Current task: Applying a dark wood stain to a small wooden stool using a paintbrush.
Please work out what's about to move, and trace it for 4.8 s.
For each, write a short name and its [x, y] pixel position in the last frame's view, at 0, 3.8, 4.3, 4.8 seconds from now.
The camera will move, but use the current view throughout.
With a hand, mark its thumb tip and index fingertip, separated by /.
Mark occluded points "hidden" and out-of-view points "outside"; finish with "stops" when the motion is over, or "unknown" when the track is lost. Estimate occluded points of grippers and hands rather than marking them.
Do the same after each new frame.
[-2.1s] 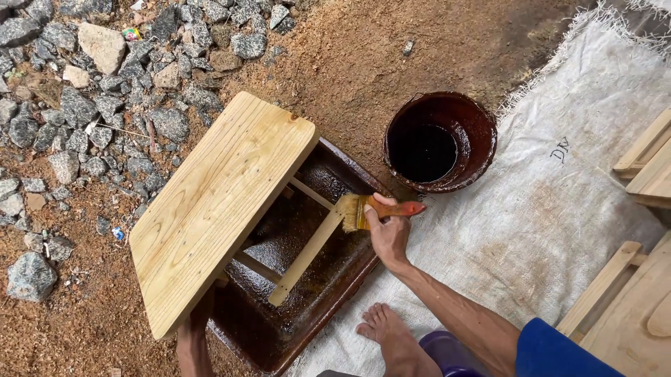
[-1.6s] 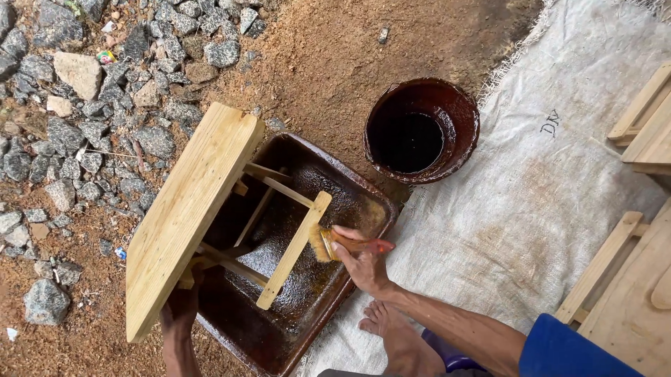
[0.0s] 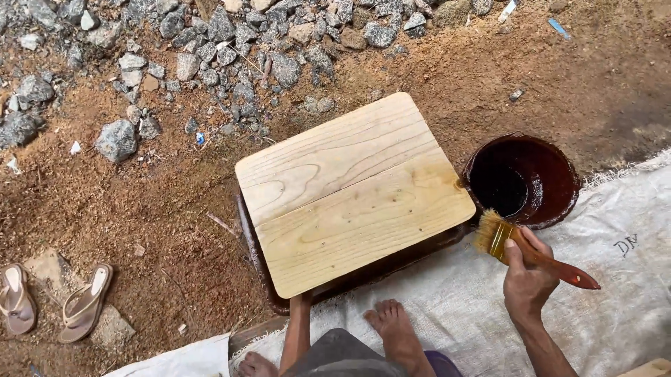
paintbrush with red-brown handle: [529, 252] [434, 173] [447, 179] [431, 196]
small wooden folding stool with bold grain: [353, 195] hidden [333, 194] [322, 195]
right hand: [512, 242]/[526, 229] [412, 168]/[412, 144] [426, 199]/[414, 184] [411, 215]/[402, 200]

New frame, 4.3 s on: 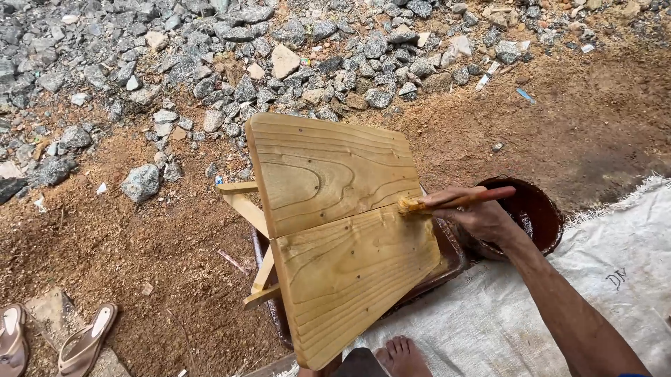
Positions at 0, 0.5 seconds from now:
paintbrush with red-brown handle: [451, 201] [439, 215]
left hand: [393, 347]/[381, 342] [397, 362]/[398, 336]
right hand: [434, 219]/[423, 206] [422, 234]/[414, 220]

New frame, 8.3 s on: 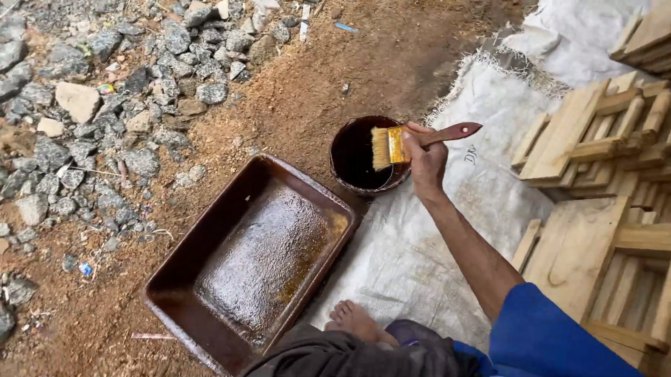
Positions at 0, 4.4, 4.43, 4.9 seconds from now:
paintbrush with red-brown handle: [419, 140] [385, 137] [379, 136] [369, 149]
small pale wooden folding stool: hidden [247, 253] [247, 253] [228, 257]
right hand: [401, 134]/[405, 123] [371, 139]/[373, 126] [365, 140]/[367, 127] [361, 151]/[360, 144]

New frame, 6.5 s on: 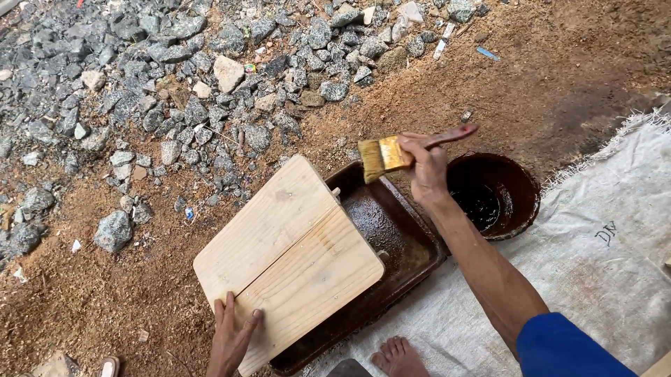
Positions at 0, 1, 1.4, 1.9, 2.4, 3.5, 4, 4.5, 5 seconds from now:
paintbrush with red-brown handle: [412, 148] [330, 146] [398, 226] [354, 167] [413, 187] [442, 216] [399, 199] [365, 217] [379, 214]
small pale wooden folding stool: [288, 264] [284, 265] [284, 265] [287, 263] [304, 252] [306, 228] [300, 213] [294, 207] [291, 204]
left hand: [259, 313]/[227, 289] [267, 321]/[222, 294] [267, 322]/[224, 295] [270, 320]/[224, 292] [291, 305]/[240, 281] [243, 293]/[232, 292] [226, 263]/[222, 264] [222, 255]/[220, 255] [220, 253]/[219, 254]
right hand: [405, 144]/[403, 139] [321, 143]/[319, 140] [376, 225]/[373, 216] [345, 166]/[343, 164] [404, 184]/[400, 183] [424, 204]/[435, 201] [386, 188]/[391, 182] [351, 212]/[351, 208] [365, 207]/[367, 203]

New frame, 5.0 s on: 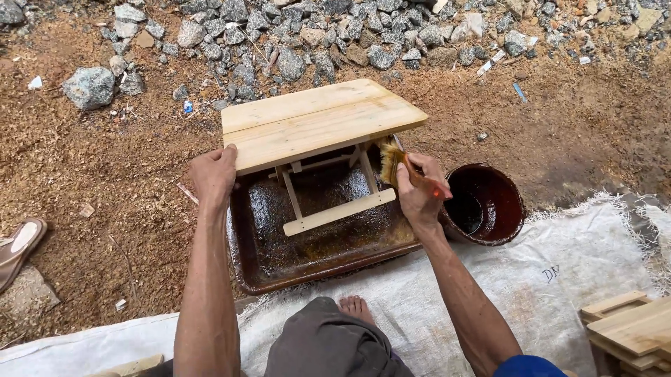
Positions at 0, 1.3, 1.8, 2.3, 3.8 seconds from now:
paintbrush with red-brown handle: [413, 174] [302, 184] [460, 212] [445, 291] [325, 186]
small pale wooden folding stool: [320, 136] [315, 135] [315, 139] [317, 163] [309, 130]
right hand: [401, 162]/[407, 159] [294, 184]/[285, 175] [456, 199]/[466, 194] [439, 277]/[456, 272] [311, 182]/[309, 169]

